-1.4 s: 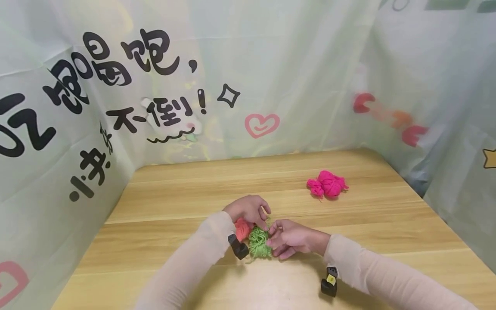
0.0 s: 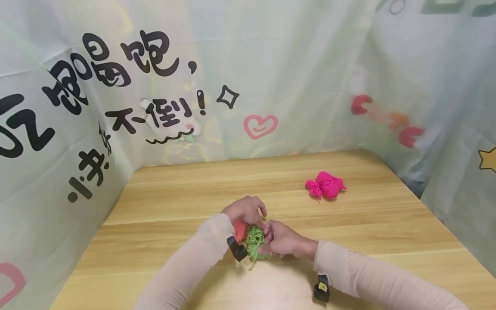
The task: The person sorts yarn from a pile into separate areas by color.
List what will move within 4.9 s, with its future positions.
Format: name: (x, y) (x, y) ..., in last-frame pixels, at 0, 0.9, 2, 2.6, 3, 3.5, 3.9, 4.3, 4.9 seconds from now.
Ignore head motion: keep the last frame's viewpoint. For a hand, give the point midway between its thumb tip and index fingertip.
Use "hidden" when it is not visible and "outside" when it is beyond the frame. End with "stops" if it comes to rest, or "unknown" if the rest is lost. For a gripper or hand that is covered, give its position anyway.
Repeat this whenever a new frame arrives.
small green yarn ball: (259, 251) (269, 251) (291, 236) (290, 232) (289, 227) (288, 224) (286, 220) (284, 216) (279, 210)
left hand: (269, 224) (269, 223) (269, 227) (272, 240) (270, 242) (269, 243) (269, 241) (271, 240) (270, 236)
right hand: (265, 245) (277, 249) (296, 239) (296, 233) (295, 228) (294, 223) (291, 219) (289, 215) (284, 208)

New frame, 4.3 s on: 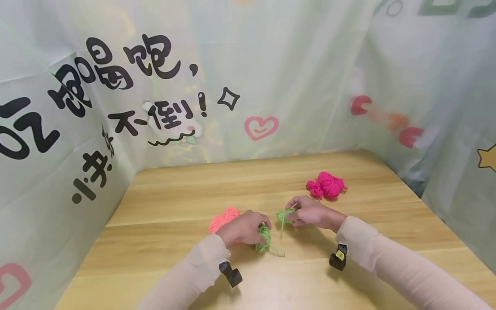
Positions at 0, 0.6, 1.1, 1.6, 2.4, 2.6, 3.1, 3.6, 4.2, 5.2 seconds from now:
loose green yarn bundle: (263, 238) (262, 236) (262, 235) (262, 232) (260, 219) (258, 216) (257, 206) (255, 201) (257, 198) (261, 195)
small green yarn ball: (285, 216) (280, 210) (279, 206) (279, 202) (278, 197) stops
left hand: (272, 240) (271, 236) (271, 235) (271, 230) (268, 216) (267, 212) (264, 203) (261, 197) (263, 195) (266, 191)
right hand: (290, 215) (285, 208) (284, 202) (284, 198) (283, 192) (282, 191) (281, 190) stops

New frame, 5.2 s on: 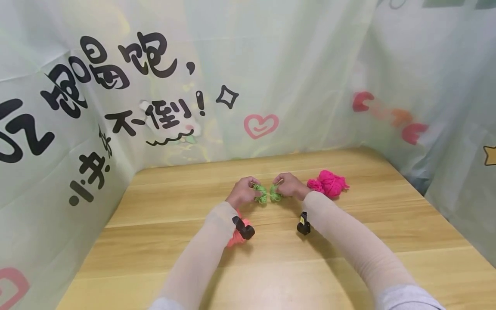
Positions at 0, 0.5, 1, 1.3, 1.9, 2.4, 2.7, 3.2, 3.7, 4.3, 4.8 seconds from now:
plump coral yarn skein: (226, 220) (226, 220) (226, 220) (226, 220) (226, 220) (226, 220) (226, 220) (226, 220) (226, 222) (225, 227) (224, 233)
left hand: (266, 190) (269, 189) (269, 190) (269, 189) (262, 186) (248, 186) (243, 189) (232, 200) (232, 210) (233, 218) (233, 222)
right hand: (279, 189) (279, 189) (278, 189) (278, 188) (281, 181) (278, 180) (274, 187) (266, 212) (255, 227) (249, 229) (250, 231)

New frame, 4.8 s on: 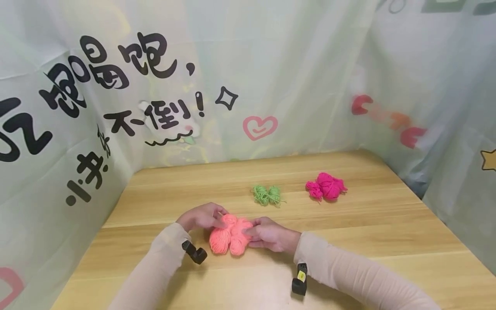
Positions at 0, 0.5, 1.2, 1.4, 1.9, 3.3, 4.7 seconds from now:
plump coral yarn skein: (222, 234) (220, 229) (217, 221) (215, 220) (211, 216) (197, 210) (187, 209)
slim coral yarn skein: (240, 237) (241, 237) (241, 236) (241, 237) (240, 236) (240, 236) (225, 220)
left hand: (231, 223) (228, 219) (223, 211) (221, 209) (216, 204) (200, 200) (191, 201)
right hand: (248, 233) (249, 231) (249, 230) (249, 230) (249, 229) (248, 230) (232, 214)

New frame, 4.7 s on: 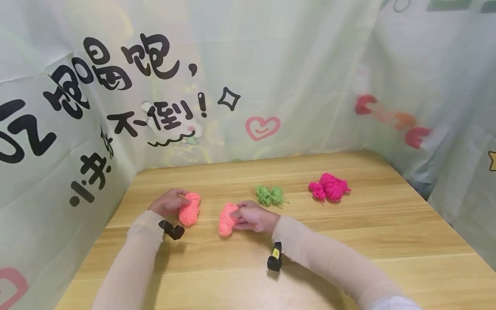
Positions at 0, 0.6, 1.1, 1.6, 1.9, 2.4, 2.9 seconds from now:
slim coral yarn skein: (228, 220) (218, 214) (210, 209) (203, 208) stops
right hand: (234, 214) (225, 207) (216, 204) (211, 202) (210, 201) (210, 201) (213, 199)

